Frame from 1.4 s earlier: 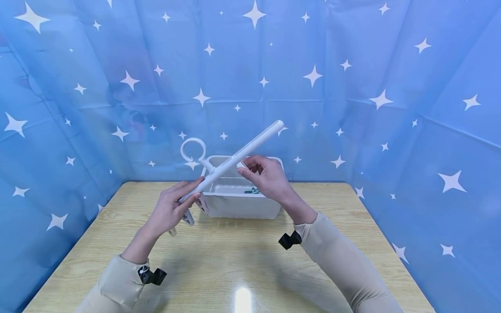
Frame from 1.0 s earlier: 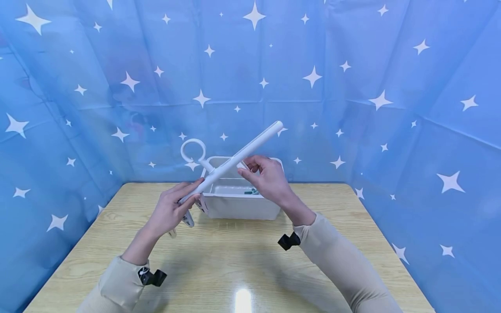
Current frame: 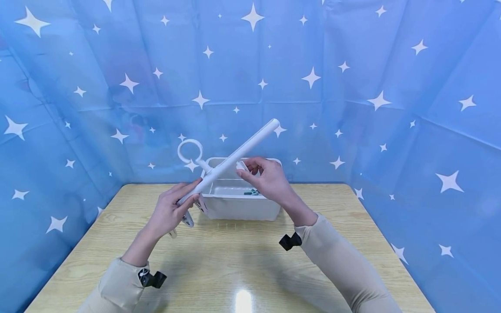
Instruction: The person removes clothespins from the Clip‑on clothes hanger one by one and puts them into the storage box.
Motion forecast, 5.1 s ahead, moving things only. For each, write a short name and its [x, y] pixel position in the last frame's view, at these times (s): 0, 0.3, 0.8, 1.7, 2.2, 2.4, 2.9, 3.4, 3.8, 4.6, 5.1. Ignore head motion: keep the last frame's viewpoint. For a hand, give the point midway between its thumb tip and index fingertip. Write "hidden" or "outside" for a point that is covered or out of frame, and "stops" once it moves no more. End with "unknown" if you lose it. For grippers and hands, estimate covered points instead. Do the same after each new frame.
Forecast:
white clothespin: [241, 166] [244, 165] [248, 164] [252, 164] [255, 165] [256, 166] [257, 168] [258, 169] [259, 170] [260, 174] [257, 191]
right hand: [244, 169] [248, 169] [251, 168] [256, 166] [259, 167] [260, 168] [261, 169] [262, 170] [263, 172] [264, 175] [265, 175]

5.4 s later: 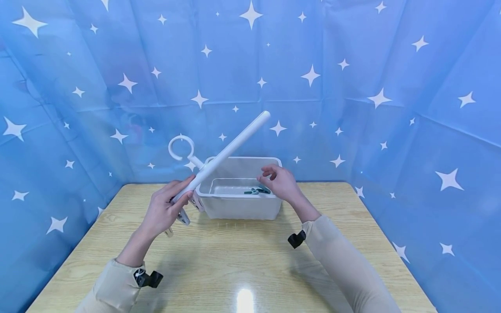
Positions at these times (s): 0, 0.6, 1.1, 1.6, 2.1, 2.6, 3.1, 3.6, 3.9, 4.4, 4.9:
white clip-on clothes hanger: [204, 173] [206, 173] [206, 172] [206, 173] [208, 173] [209, 174] [211, 175] [211, 176] [212, 178] [214, 180] [215, 184]
pale yellow clothespin: [168, 232] [168, 232] [166, 232] [165, 231] [163, 232] [160, 232] stops
right hand: [265, 174] [261, 171] [257, 171] [257, 171] [257, 170] [257, 170] [257, 170] [256, 169] [258, 168] stops

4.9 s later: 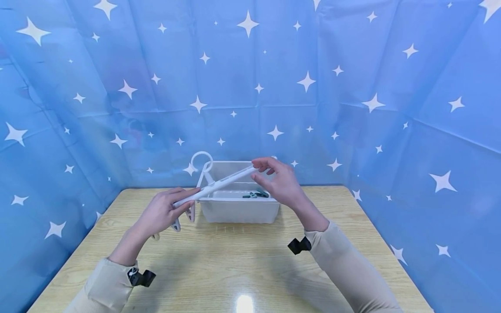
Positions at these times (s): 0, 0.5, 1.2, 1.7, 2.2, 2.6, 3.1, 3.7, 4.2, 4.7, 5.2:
white clip-on clothes hanger: [214, 187] [215, 190] [216, 194] [217, 199] [217, 201] [217, 198] [220, 193] [224, 178] [225, 173] stops
pale yellow clothespin: [156, 237] [155, 237] [155, 238] [153, 237] [152, 237] [152, 234] hidden hidden [157, 172] [157, 173] [157, 178]
light grey clothespin: [177, 225] [177, 227] [176, 228] [176, 229] [175, 229] [175, 226] [179, 217] [179, 195] [180, 185] stops
left hand: [202, 197] [203, 199] [204, 203] [203, 206] [202, 206] [201, 203] [195, 192] [174, 178] [168, 177] [157, 171] [154, 169]
right hand: [257, 169] [256, 171] [253, 179] [253, 189] [252, 194] [252, 193] [255, 191] [258, 182] [259, 179] stops

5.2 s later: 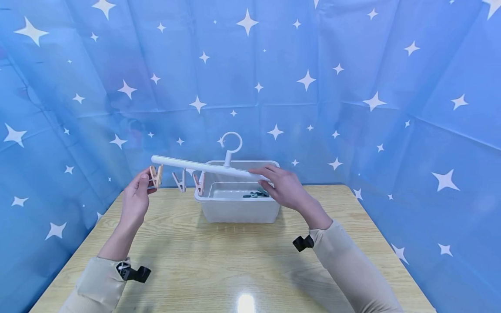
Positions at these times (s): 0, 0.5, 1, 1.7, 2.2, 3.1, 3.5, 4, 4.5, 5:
pale yellow clothespin: [157, 178] [159, 180] [160, 180] [156, 181] [156, 181] [155, 181] [157, 180] [158, 173] [159, 172] [159, 168]
left hand: [154, 170] [160, 169] [163, 169] [162, 171] [161, 171] [162, 171] [165, 174] [169, 173] [168, 171] [168, 169]

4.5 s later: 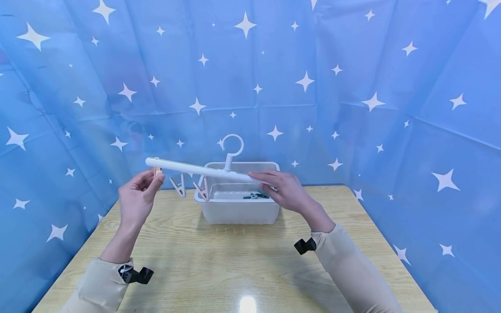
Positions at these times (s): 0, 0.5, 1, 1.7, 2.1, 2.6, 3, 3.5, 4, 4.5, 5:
white clip-on clothes hanger: [226, 175] [228, 172] [232, 167] [238, 158] [242, 153] [245, 152] stops
pale yellow clothespin: [158, 173] [158, 170] [158, 167] [174, 170] [182, 171] [194, 171] [203, 170] [210, 173] [213, 175] [214, 180] hidden
light grey clothespin: [180, 187] [183, 185] [186, 177] [190, 165] [194, 156] [196, 151] stops
left hand: [167, 173] [167, 170] [167, 170] [183, 175] [191, 175] [203, 175] [212, 174] [219, 178] [223, 181] [222, 183] [219, 180]
right hand: [261, 182] [263, 179] [266, 176] [271, 169] [275, 167] stops

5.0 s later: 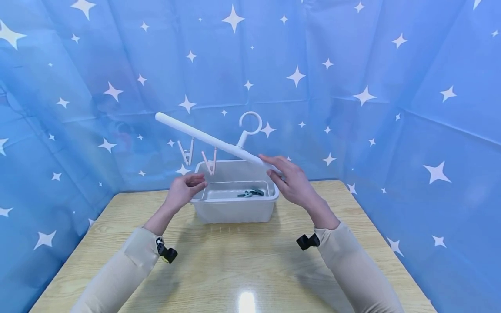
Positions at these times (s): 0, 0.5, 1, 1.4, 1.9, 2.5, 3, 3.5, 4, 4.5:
white clip-on clothes hanger: [237, 151] [236, 151] [235, 153] [232, 154] [232, 155] [232, 156] [231, 157] [230, 158] stops
light grey clothespin: [187, 154] [186, 154] [184, 157] [182, 159] [182, 161] [181, 164] [178, 166] [175, 168] stops
left hand: [212, 180] [202, 178] [187, 171] [183, 166] [184, 158] [186, 155] [185, 155] [181, 157] [179, 160] [181, 162]
right hand: [270, 164] [269, 164] [268, 165] [266, 166] [266, 166] [266, 167] [265, 168] [264, 169] stops

